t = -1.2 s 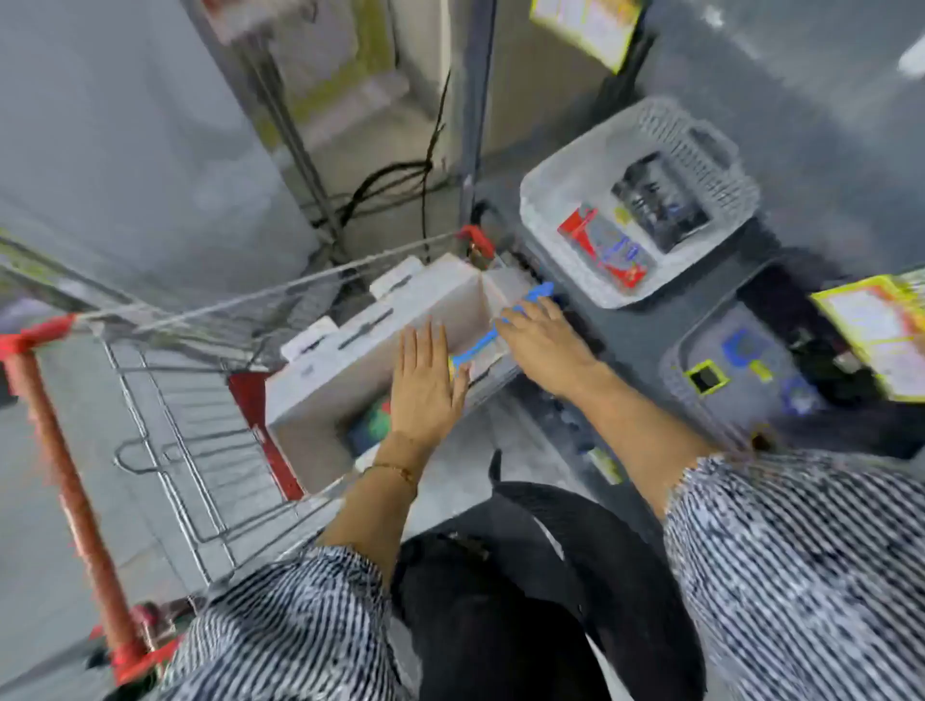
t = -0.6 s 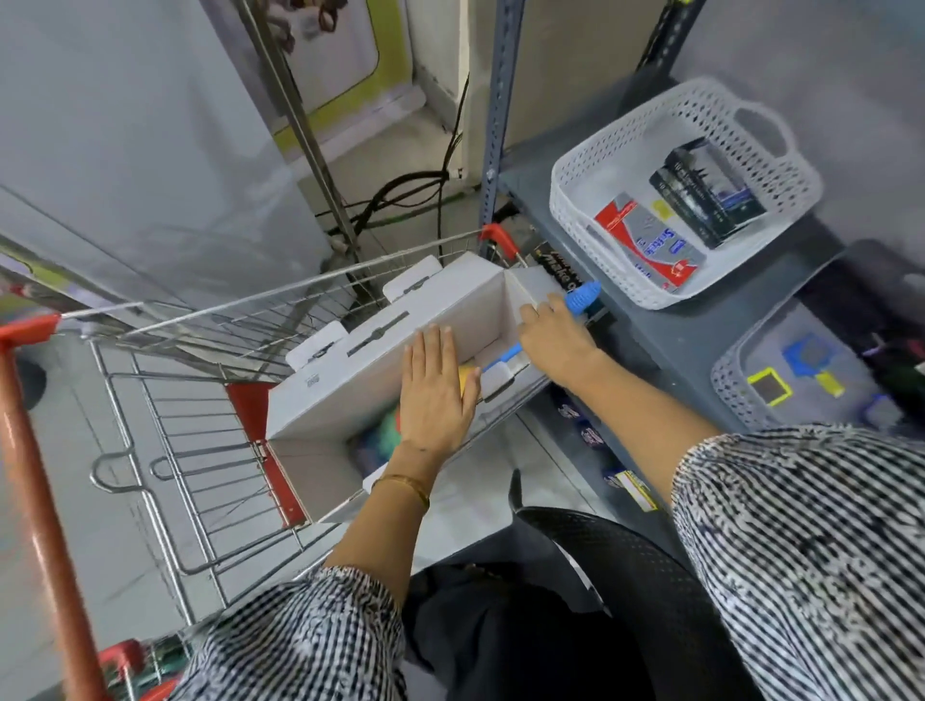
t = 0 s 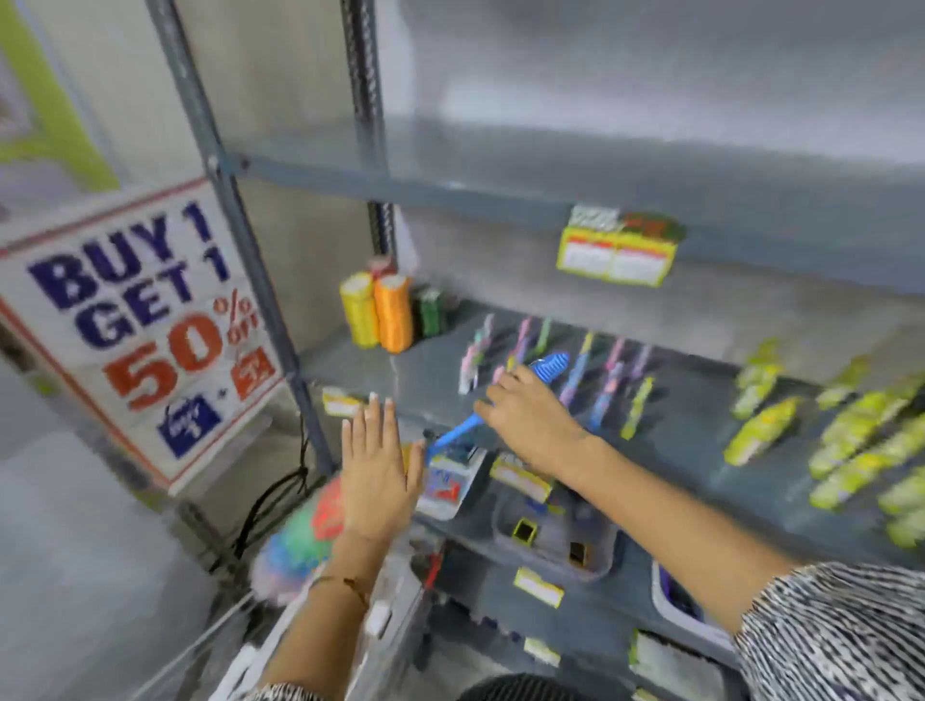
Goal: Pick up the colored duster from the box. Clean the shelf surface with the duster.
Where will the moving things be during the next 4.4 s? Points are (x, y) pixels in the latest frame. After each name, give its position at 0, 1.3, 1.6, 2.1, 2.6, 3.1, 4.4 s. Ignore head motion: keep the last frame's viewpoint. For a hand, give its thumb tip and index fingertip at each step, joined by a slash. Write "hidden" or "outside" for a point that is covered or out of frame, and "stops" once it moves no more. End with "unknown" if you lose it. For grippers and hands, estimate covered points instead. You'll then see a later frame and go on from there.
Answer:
rainbow duster with blue handle: (408, 461) outside outside outside outside outside (833, 134)
left hand: (419, 438)/(388, 408) outside outside outside outside/(859, 127) (863, 169)/(797, 140) (662, 170)/(613, 143)

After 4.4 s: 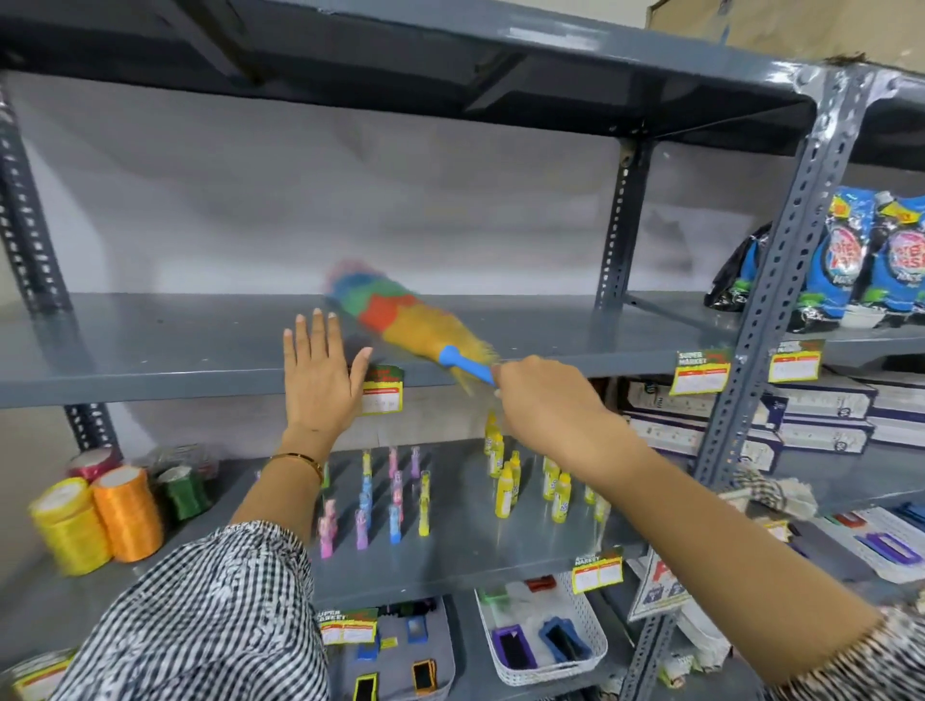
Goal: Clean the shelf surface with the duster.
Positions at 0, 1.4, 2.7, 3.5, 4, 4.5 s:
rainbow duster with blue handle: (437, 343) (228, 347) (306, 276) (275, 274) (185, 313) (155, 353)
left hand: (369, 343)/(329, 324) (319, 323)/(273, 295) (314, 319)/(277, 290) (314, 318)/(276, 291) (301, 311)/(252, 289) (271, 331)/(212, 314)
right hand: (510, 382)/(500, 373) (427, 337)/(395, 327) (397, 282)/(385, 280) (363, 286)/(354, 283) (320, 309)/(295, 302) (361, 326)/(328, 313)

